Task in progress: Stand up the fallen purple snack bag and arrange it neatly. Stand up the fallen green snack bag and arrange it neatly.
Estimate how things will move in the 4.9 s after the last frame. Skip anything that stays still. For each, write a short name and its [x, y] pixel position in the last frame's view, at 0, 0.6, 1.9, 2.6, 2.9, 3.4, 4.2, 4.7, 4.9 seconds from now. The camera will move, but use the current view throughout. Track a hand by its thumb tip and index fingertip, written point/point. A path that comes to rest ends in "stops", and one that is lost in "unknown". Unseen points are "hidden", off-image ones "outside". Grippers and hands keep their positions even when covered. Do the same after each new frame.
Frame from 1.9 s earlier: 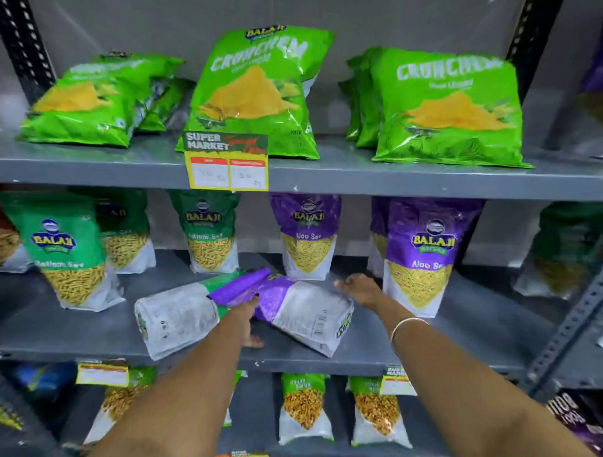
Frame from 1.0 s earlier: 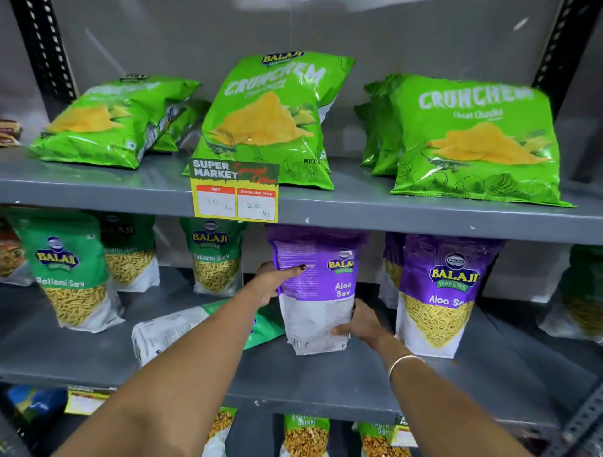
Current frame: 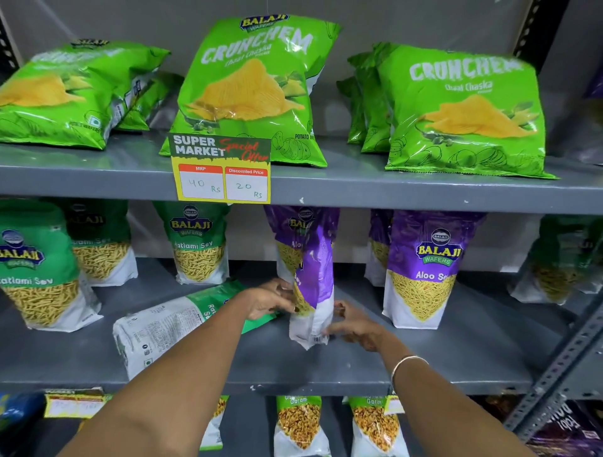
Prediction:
purple Aloo Sev snack bag: [313, 281] [316, 276] [327, 271] stops
green Ratlami Sev snack bag: [181, 322] [181, 322] [142, 332] [135, 267] [152, 266] [144, 269] [164, 272] [178, 268] [179, 269]
left hand: [294, 312]/[293, 286] [300, 307]/[289, 283] [160, 307]/[157, 322] [152, 309]/[154, 285] [163, 314]/[157, 293] [158, 316]/[162, 298] [161, 297]/[158, 278] [171, 304]/[169, 290] [172, 302]/[169, 290]
right hand: [320, 335]/[322, 311] [322, 322]/[329, 296] [219, 314]/[215, 324] [192, 253]/[197, 239] [199, 271]/[215, 257] [179, 322]/[188, 311] [184, 323]/[196, 295] [204, 311]/[215, 285] [197, 311]/[221, 282]

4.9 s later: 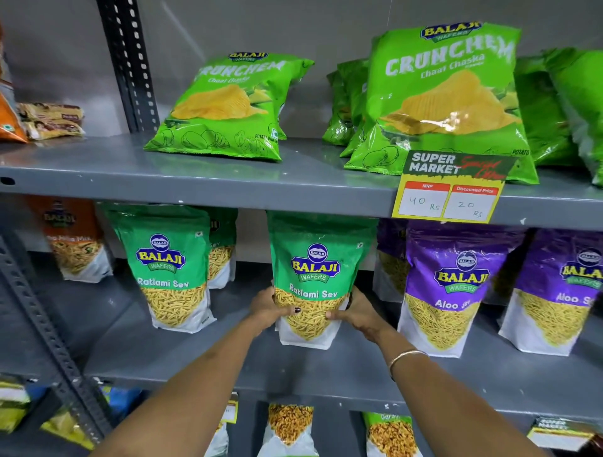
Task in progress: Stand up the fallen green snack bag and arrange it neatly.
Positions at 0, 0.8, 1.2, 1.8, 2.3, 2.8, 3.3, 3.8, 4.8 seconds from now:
green Ratlami Sev snack bag: [314, 279] [310, 277] [310, 277] [310, 277] [310, 277] [313, 278] [314, 273] [311, 295] [312, 305]
green Ratlami Sev snack bag: [166, 268] [163, 268] [163, 271] [139, 301] [134, 304] stops
left hand: [295, 311]/[285, 297] [155, 310]/[137, 289] [156, 318]/[154, 302] [137, 351]/[137, 327] [130, 359]/[135, 333] [225, 365]/[216, 364] [301, 330]/[282, 313] [287, 355]/[269, 336] [285, 364]/[270, 341]
right hand: [323, 322]/[334, 292] [184, 314]/[216, 292] [176, 312]/[199, 290] [153, 345]/[185, 317] [154, 349]/[185, 318] [271, 332]/[317, 328] [312, 330]/[331, 305] [316, 361]/[340, 327] [312, 372]/[341, 332]

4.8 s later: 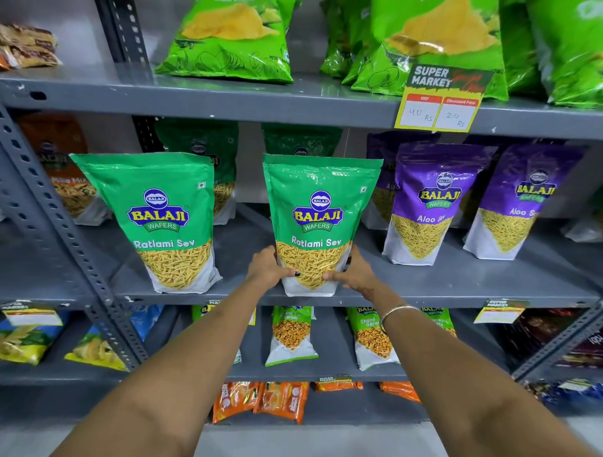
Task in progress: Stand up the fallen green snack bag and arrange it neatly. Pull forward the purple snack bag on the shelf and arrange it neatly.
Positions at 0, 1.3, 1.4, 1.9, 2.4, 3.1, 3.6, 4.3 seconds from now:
purple Aloo Sev snack bag: [429, 205] [422, 214] [425, 217] [443, 230] [445, 233] [454, 229] stops
green Ratlami Sev snack bag: [316, 226] [287, 232] stops
purple Aloo Sev snack bag: [518, 203] [518, 203] [518, 203] [518, 203] [518, 203] [518, 203] [506, 205] [540, 230]
left hand: [296, 272]/[280, 258] [422, 251]/[397, 237] [431, 254]/[400, 241] [436, 271]/[407, 257] [434, 272]/[403, 259] [520, 271]/[500, 247] [502, 243]/[468, 225] [527, 268]/[495, 260]
right hand: [320, 276]/[340, 248] [431, 255]/[428, 240] [432, 260]/[429, 244] [449, 279]/[450, 258] [446, 280]/[448, 261] [522, 263]/[537, 250] [508, 246]/[510, 235] [547, 270]/[547, 255]

